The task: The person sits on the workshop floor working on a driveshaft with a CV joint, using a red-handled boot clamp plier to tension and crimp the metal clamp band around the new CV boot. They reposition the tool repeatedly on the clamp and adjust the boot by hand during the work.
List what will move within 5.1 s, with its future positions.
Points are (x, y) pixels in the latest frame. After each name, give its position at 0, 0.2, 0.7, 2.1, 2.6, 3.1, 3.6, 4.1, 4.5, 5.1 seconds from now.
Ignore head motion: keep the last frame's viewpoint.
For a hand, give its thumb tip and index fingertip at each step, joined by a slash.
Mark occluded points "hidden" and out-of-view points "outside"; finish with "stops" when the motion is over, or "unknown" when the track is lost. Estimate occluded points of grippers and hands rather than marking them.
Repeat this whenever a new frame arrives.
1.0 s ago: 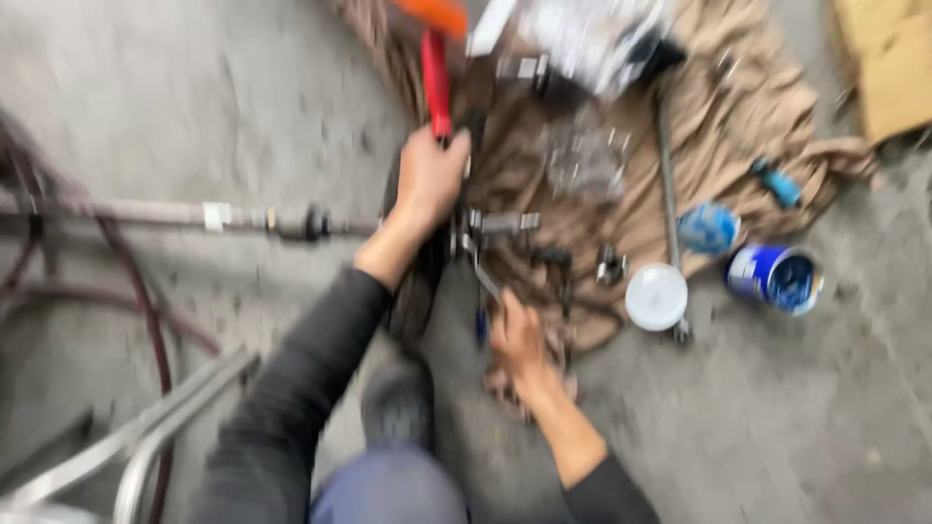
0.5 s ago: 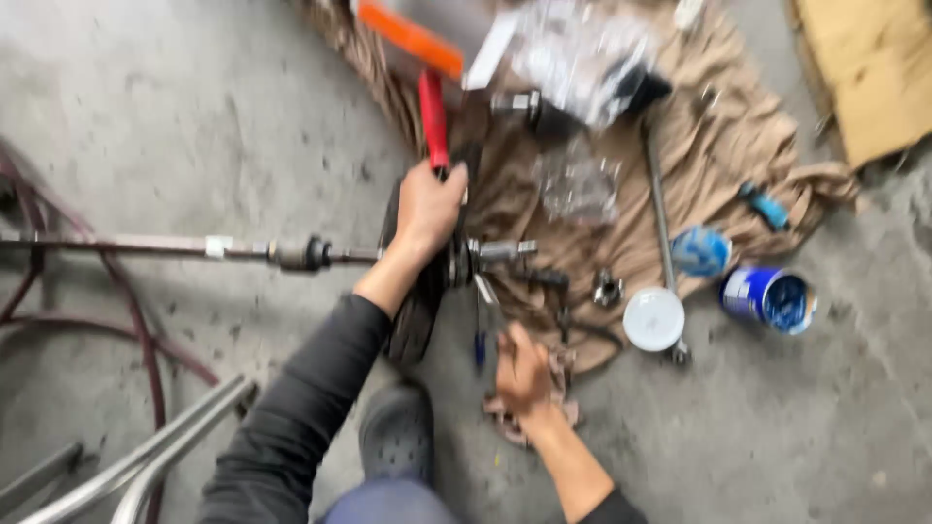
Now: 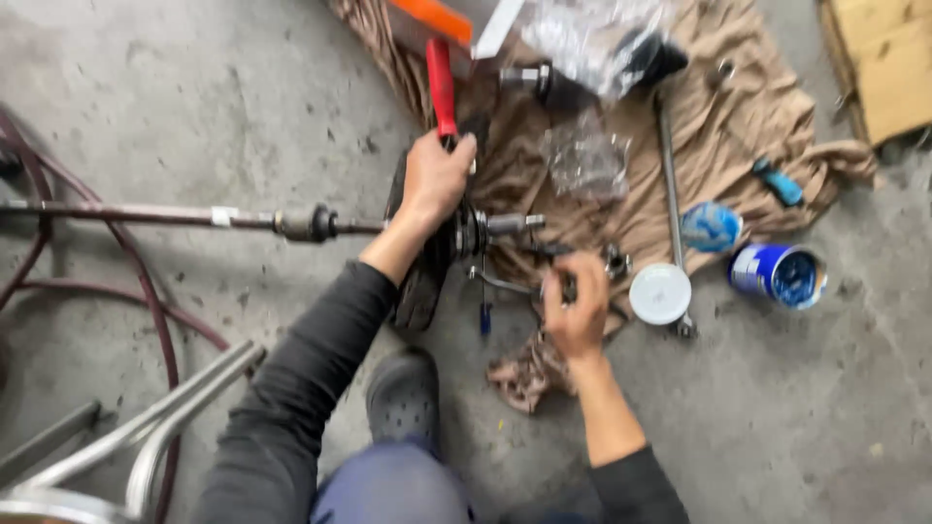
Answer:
right hand: (552, 274)/(561, 267) (517, 229)/(527, 204) (459, 266)/(466, 193) (512, 261)/(525, 199) (508, 185)/(501, 172) (496, 156)/(478, 156) (480, 208)/(493, 231) (494, 165)/(480, 166) (465, 118)/(448, 129) (461, 111)/(450, 118)

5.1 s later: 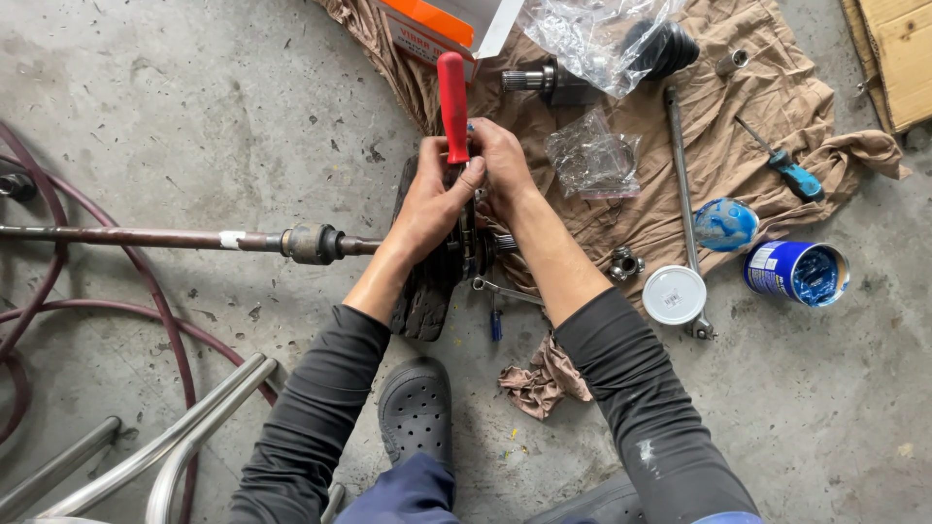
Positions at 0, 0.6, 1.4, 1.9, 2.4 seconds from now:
left hand: (474, 159)/(466, 143) (466, 164)/(475, 161) (470, 208)/(460, 198) (467, 205)/(461, 197) (463, 206)/(459, 205)
right hand: (469, 121)/(457, 128) (493, 92)/(452, 100) (466, 149)/(447, 150) (470, 197)/(457, 166) (465, 213)/(459, 197)

